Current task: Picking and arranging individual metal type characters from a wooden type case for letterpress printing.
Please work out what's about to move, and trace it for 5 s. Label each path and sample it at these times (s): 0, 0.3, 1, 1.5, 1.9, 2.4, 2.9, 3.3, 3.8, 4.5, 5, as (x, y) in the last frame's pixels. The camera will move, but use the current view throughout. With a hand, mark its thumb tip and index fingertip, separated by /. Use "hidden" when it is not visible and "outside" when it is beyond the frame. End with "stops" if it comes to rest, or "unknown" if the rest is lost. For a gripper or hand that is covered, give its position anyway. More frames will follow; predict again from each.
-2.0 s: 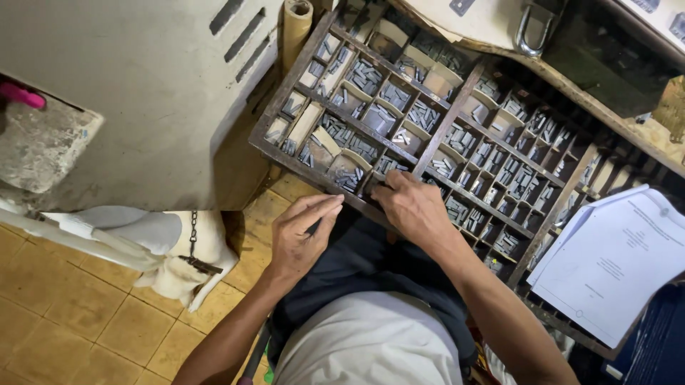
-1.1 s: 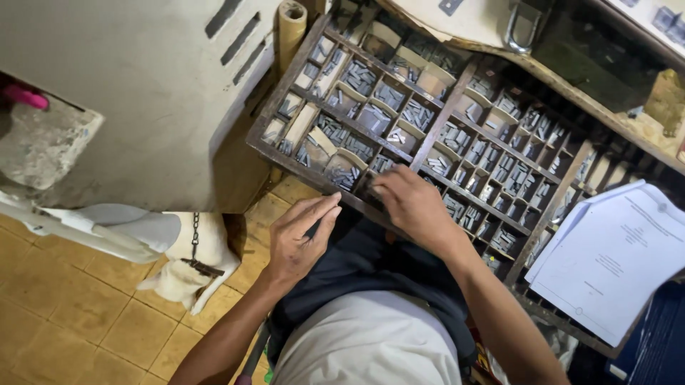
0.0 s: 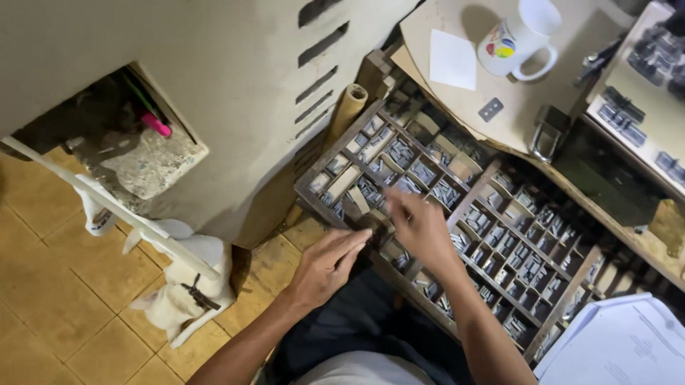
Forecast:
short row of metal type: (366, 238) (346, 228) (354, 234) (387, 247) (394, 253) (329, 244) (318, 231) (340, 234) (348, 234) (337, 223) (368, 252)
small metal type piece: hidden hidden (404, 213) (416, 247) (402, 252) hidden hidden hidden hidden hidden hidden
small metal type piece: hidden hidden hidden hidden hidden hidden (343, 211) (352, 225) hidden hidden hidden
small metal type piece: hidden hidden hidden hidden hidden hidden hidden hidden hidden (408, 125) (421, 257)
left hand: (360, 245)/(372, 228) (342, 231)/(351, 224) (352, 234)/(358, 230) (389, 253)/(395, 243) (386, 261)/(395, 247) (323, 249)/(334, 241) (321, 235)/(324, 230) (340, 240)/(341, 226) (341, 240)/(350, 229) (343, 226)/(339, 207) (370, 254)/(373, 237)
right hand: (384, 211)/(381, 196) (363, 159)/(364, 159) (407, 206)/(410, 196) (426, 245)/(424, 241) (409, 248)/(406, 251) (339, 203)/(335, 195) (349, 209)/(349, 207) (355, 230)/(357, 220) (413, 145)/(410, 143) (414, 127)/(414, 126) (428, 253)/(430, 245)

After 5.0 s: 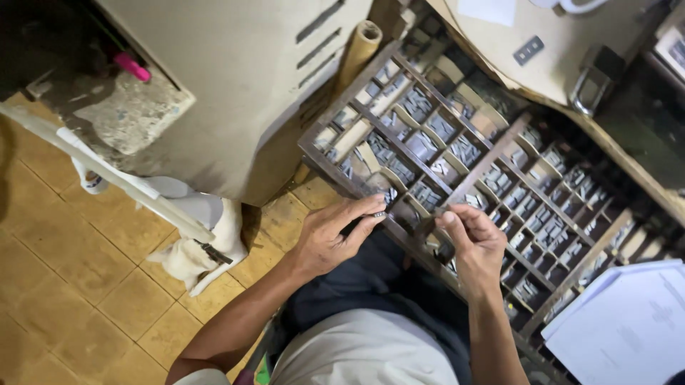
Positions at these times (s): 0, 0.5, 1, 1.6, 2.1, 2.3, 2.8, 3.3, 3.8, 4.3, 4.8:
short row of metal type: (380, 213) (421, 243) (440, 255) (457, 271) (415, 268) (420, 267) (431, 265) (444, 262) (506, 291) (514, 320) (490, 305)
small metal type piece: (437, 217) (464, 249) (476, 249) (455, 267) hidden hidden hidden hidden hidden hidden hidden
small metal type piece: hidden hidden hidden hidden hidden hidden hidden (476, 266) (513, 300) (505, 315) hidden
left hand: (381, 215)/(386, 196) (423, 243)/(432, 226) (432, 254)/(447, 250) (446, 274)/(465, 268) (406, 266)/(424, 265) (393, 262)/(411, 261) (402, 245)/(406, 244) (438, 265)/(445, 269) (496, 290)/(514, 292) (508, 318)/(527, 313) (486, 306)/(507, 301)
right hand: (444, 213)/(447, 205) (471, 251)/(475, 242) (482, 252)/(482, 243) (452, 276)/(455, 270) (435, 224)/(427, 218) (418, 219)/(413, 216) (402, 214)/(401, 220) (481, 272)/(474, 260) (514, 308)/(515, 298) (512, 318)/(510, 313) (521, 279)/(522, 266)

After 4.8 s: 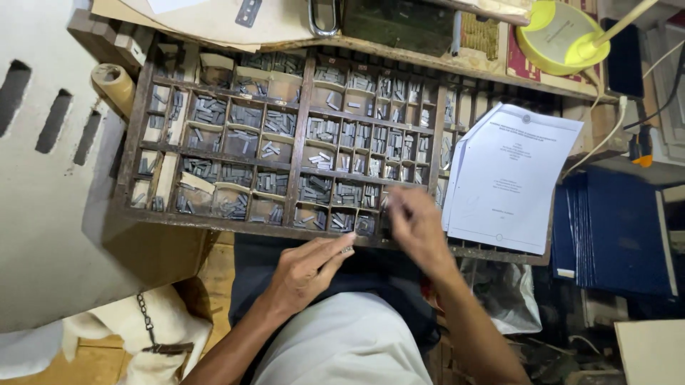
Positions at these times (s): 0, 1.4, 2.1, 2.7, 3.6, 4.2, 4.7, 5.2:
short row of metal type: (348, 248) (343, 235) (344, 233) (352, 230) hidden hidden hidden outside
left hand: (349, 251)/(357, 236) (341, 238)/(349, 233) (342, 237)/(350, 233) (348, 234)/(354, 219) (359, 255)/(351, 210) (294, 201)/(275, 171) (293, 198)/(281, 173) (293, 198)/(286, 175)
right hand: (385, 203)/(381, 192) (444, 212)/(451, 215) (395, 172)/(395, 165) (358, 221)/(360, 214) (343, 237)/(342, 225) outside outside outside

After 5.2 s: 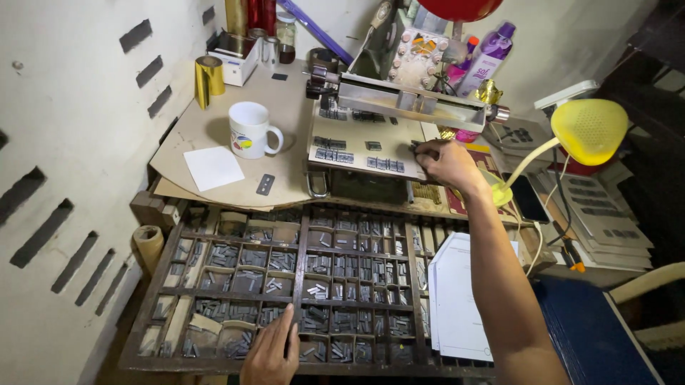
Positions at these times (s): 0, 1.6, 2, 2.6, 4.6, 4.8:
right hand: (421, 160)/(415, 156) (389, 143)/(366, 133) (359, 130)/(357, 143) (354, 131)/(364, 152) unknown

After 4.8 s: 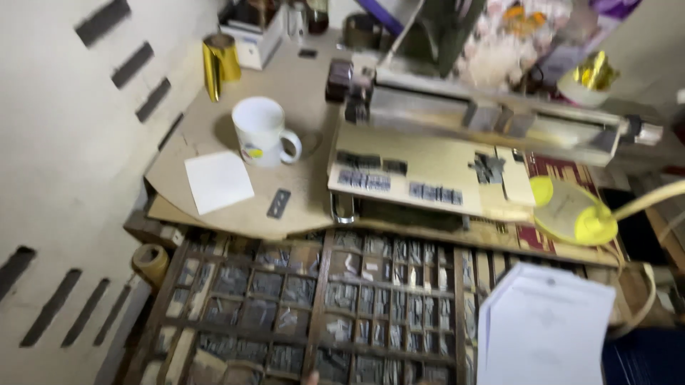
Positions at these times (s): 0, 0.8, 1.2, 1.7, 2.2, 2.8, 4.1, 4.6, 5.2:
left hand: (304, 360)/(309, 345) outside outside outside outside outside outside/(266, 380) outside/(268, 375) outside/(270, 375)
right hand: (407, 357)/(408, 356) outside outside outside outside outside (385, 362)/(377, 356) (421, 176)/(427, 171) (418, 176)/(412, 168)

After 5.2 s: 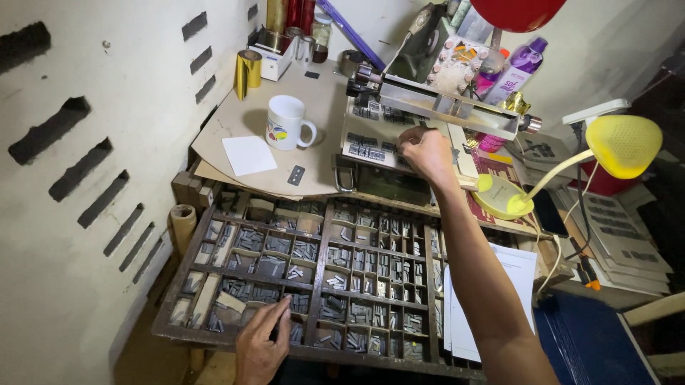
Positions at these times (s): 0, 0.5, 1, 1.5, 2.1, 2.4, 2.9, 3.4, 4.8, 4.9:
left hand: (289, 315)/(288, 295) (289, 315)/(288, 295) (295, 261)/(292, 238) (329, 150)/(343, 134) (331, 159)/(346, 143) (329, 158)/(345, 140) (330, 156)/(345, 138) (327, 159)/(340, 132) (300, 243)/(298, 212) (278, 272)/(273, 242)
right hand: (402, 147)/(398, 143) (386, 140)/(402, 151) (386, 144)/(373, 135) (377, 144)/(375, 140) (378, 144)/(372, 143) (386, 142)/(382, 143) (382, 151)/(403, 154) (393, 146)/(396, 141) (464, 162)/(456, 160) (460, 162)/(455, 159)

